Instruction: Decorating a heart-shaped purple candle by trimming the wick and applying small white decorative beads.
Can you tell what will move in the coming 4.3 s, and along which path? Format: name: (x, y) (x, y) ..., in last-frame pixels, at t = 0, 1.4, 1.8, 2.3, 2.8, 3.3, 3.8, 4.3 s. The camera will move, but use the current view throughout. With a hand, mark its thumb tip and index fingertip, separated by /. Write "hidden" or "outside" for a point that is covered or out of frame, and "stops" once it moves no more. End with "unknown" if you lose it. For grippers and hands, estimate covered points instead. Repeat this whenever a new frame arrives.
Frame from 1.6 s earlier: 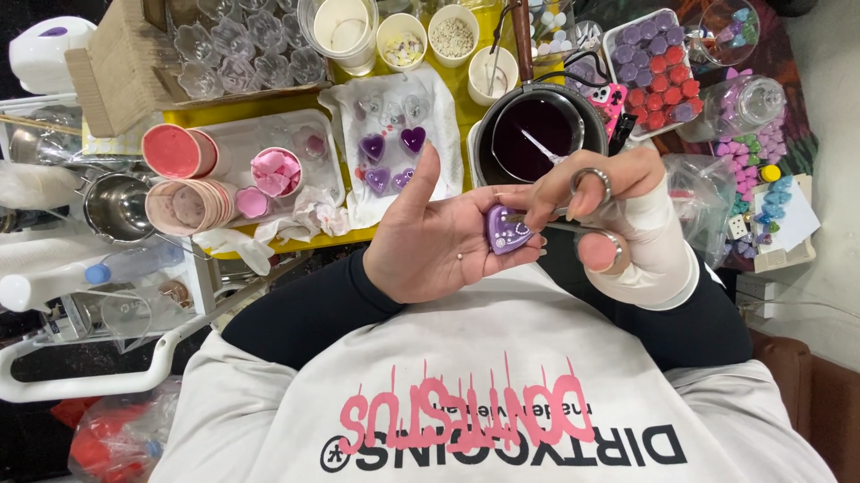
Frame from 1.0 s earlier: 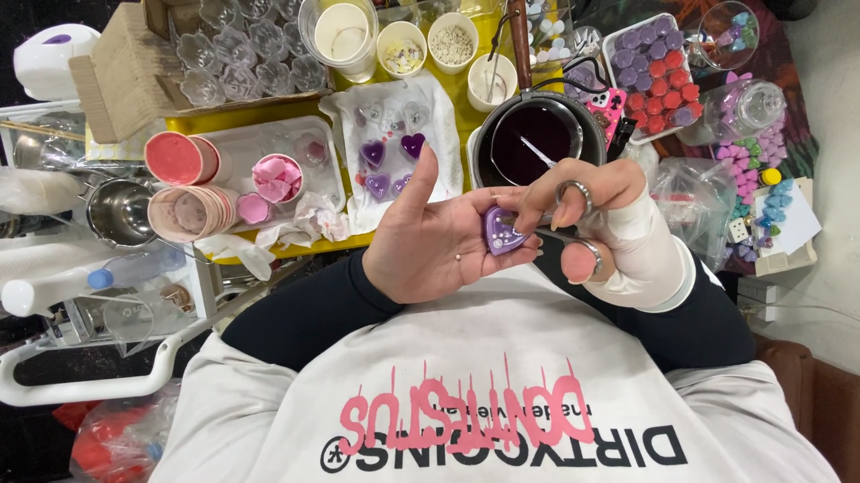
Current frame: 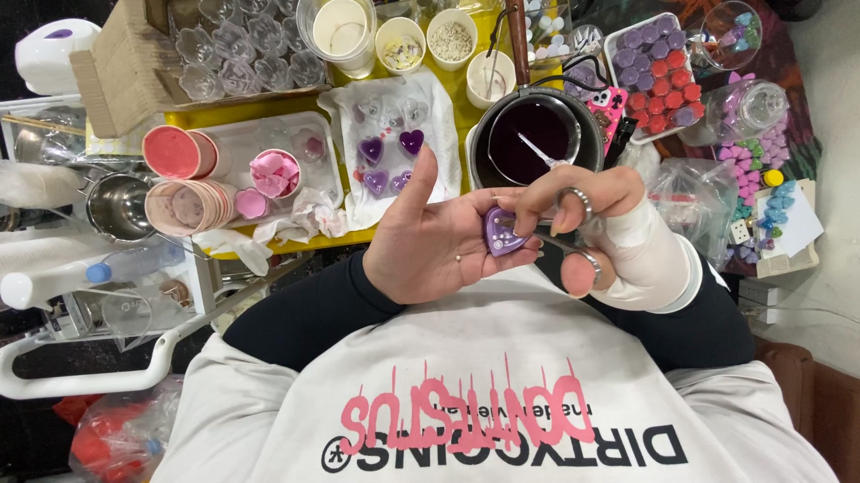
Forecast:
purple heart candle with white beads: (503, 232) (506, 230) (504, 230) (472, 178) (458, 161) (461, 164) (464, 166) (467, 167)
small steel scissors: (556, 235) (553, 231) (550, 230) (584, 266) (516, 237) (513, 231) stops
tiny white pearl bead: (457, 258) (458, 254) (458, 253) (443, 223) stops
left hand: (419, 147)/(527, 205) (416, 140)/(547, 189) (416, 141)/(536, 192) (367, 131)/(481, 133) (353, 133)/(459, 120) (357, 134)/(465, 122) stops
right hand: (577, 293)/(530, 225) (606, 309)/(608, 236) (599, 307)/(604, 233) (646, 337)/(637, 261) (558, 288)/(556, 235) (552, 274)/(556, 224) (563, 277)/(560, 226) (560, 273)/(558, 221)

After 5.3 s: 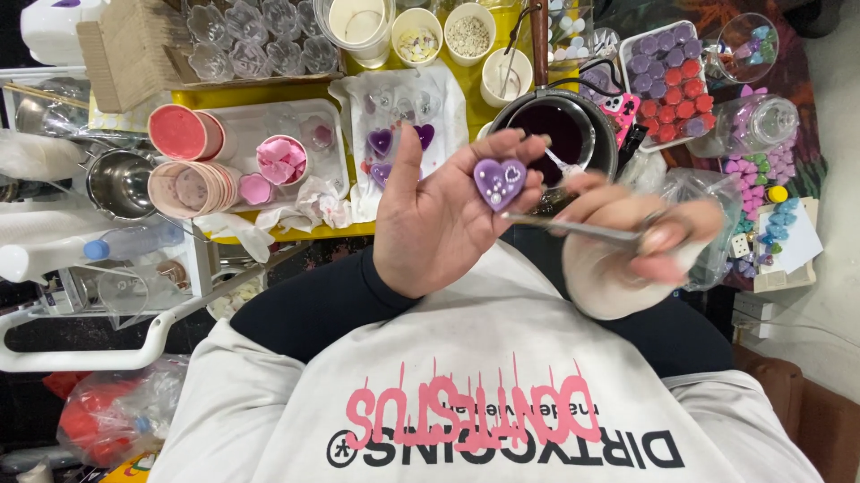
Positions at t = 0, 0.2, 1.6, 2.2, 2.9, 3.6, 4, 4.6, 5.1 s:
purple heart candle with white beads: (499, 182) (506, 215) (503, 216) (498, 200) (498, 199) (501, 199) (500, 200) (500, 224) (496, 222)
small steel scissors: (591, 231) (599, 197) (571, 203) (580, 209) (565, 204) (563, 203) (570, 203) (618, 197) (614, 195)
left hand: (399, 127)/(509, 144) (421, 139)/(530, 184) (409, 143)/(527, 178) (403, 143)/(515, 168) (404, 145)/(519, 158) (405, 144)/(517, 164) (403, 145)/(517, 166) (491, 204)/(520, 192) (490, 203)/(515, 191)
right hand: (654, 274)/(642, 231) (709, 204)/(661, 181) (648, 228)/(619, 194) (646, 256)/(634, 211) (621, 248)/(613, 201) (616, 250)/(615, 197) (625, 252)/(621, 199) (681, 249)/(676, 195) (683, 248)/(671, 196)

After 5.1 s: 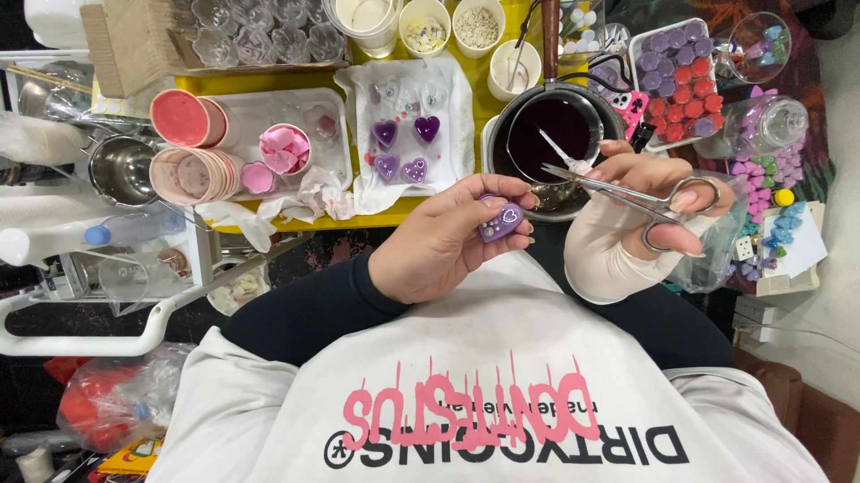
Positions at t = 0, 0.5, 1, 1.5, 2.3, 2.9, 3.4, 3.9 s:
purple heart candle with white beads: (500, 220) (487, 209) (460, 234) (458, 256) (468, 261) (478, 241) (436, 188) (416, 179)
small steel scissors: (621, 195) (631, 190) (607, 179) (539, 232) (548, 234) (619, 207) (575, 181) (584, 189)
left hand: (495, 200)/(520, 189) (466, 198)/(510, 170) (476, 263)/(497, 211) (451, 275)/(512, 234) (458, 279)/(518, 228) (488, 267)/(518, 197) (452, 200)/(435, 170) (423, 195)/(415, 169)
right hand: (691, 250)/(679, 196) (697, 249)/(689, 196) (625, 247)/(626, 230) (542, 283)/(550, 250) (560, 299)/(569, 256) (626, 296)/(630, 247) (571, 230)/(603, 207) (585, 230)/(612, 209)

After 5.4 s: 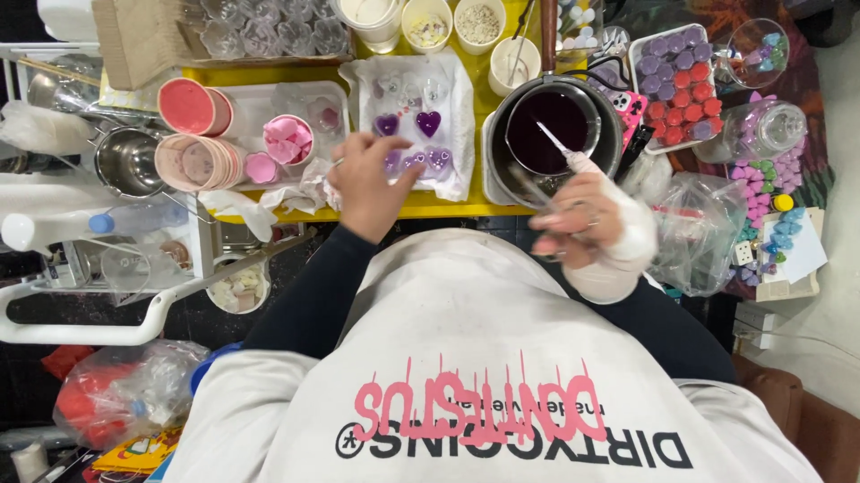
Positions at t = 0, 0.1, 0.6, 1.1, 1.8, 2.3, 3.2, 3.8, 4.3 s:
small steel scissors: (544, 212) (504, 220) (371, 180) (367, 184) hidden hidden (350, 155) stops
paper cup of white beads: (480, 21) (480, 21) (480, 21) (480, 21) (480, 21) (558, 17) (524, 132) (493, 158) (498, 164)
left hand: (423, 173)/(407, 152) (391, 175)/(379, 163) (333, 227)/(325, 224) (348, 227)/(341, 219) (496, 110)/(508, 88) (509, 57)/(514, 54) (464, 208)/(494, 194) (438, 135)/(484, 119) (453, 147)/(493, 129)
right hand: (543, 229)/(566, 211) (493, 245)/(498, 230) (377, 203)/(364, 203) (376, 208)/(366, 206) (552, 274)/(539, 263) (661, 235)/(638, 233) (495, 205)/(503, 163) (486, 208)/(493, 172) (497, 200)/(501, 174)

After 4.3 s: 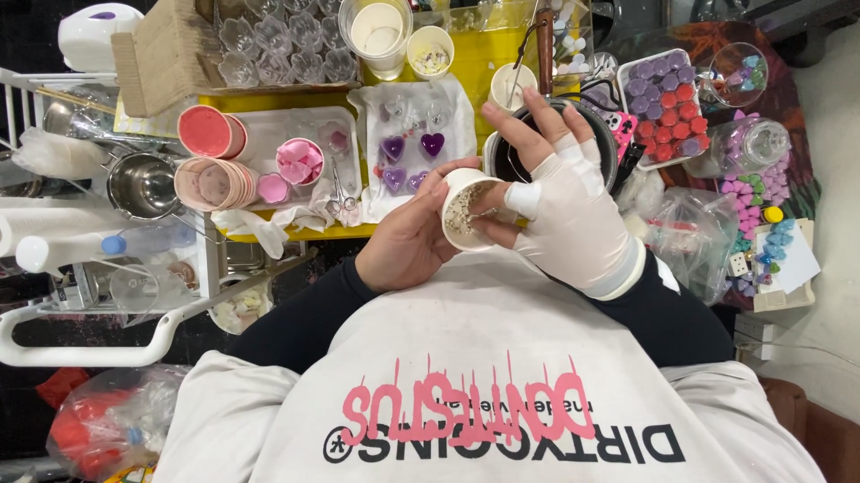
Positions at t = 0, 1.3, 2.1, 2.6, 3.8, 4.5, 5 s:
paper cup of white beads: (473, 209) (473, 207) (492, 168) (496, 168) (487, 202) stops
left hand: (437, 179)/(476, 161) (435, 175)/(478, 161) (445, 143)/(498, 137) (462, 154)/(506, 155) (448, 171)/(499, 151) (445, 172)/(495, 155) (445, 174)/(495, 157)
right hand: (481, 230)/(483, 205) (471, 222)/(474, 200) (478, 236)/(482, 217) (473, 226)/(480, 220) (504, 216)/(509, 190) (495, 207)/(498, 185) (482, 206)/(489, 190)

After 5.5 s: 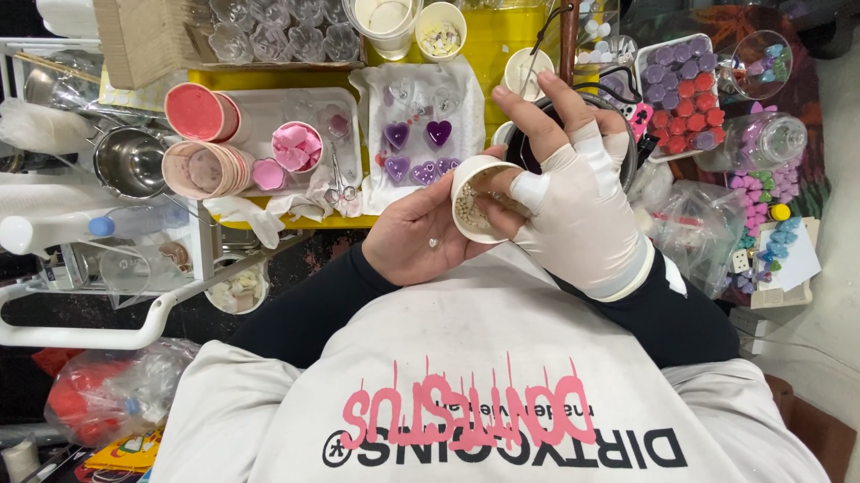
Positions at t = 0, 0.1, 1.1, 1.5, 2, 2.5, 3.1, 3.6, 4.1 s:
paper cup of white beads: (486, 199) (487, 200) (491, 197) (490, 189) (484, 189) (452, 164) (365, 136) (419, 140) (470, 137)
small white decorative bead: (433, 243) (433, 243) (436, 240) (435, 235) (430, 236) (407, 220) (347, 206) (385, 208) (426, 204)
left hand: (446, 167)/(502, 153) (447, 167)/(503, 153) (450, 165)/(506, 151) (449, 158)/(501, 143) (442, 163)/(493, 146) (410, 142)/(461, 119) (322, 132)/(367, 100) (374, 129)/(418, 97) (421, 122)/(476, 101)
right hand: (488, 205)/(489, 182) (489, 208)/(488, 184) (497, 204)/(494, 193) (513, 181)/(524, 177) (525, 191)/(533, 191) (501, 177)/(513, 184) (491, 191)/(489, 177) (495, 224)/(495, 207) (491, 230)/(497, 214)

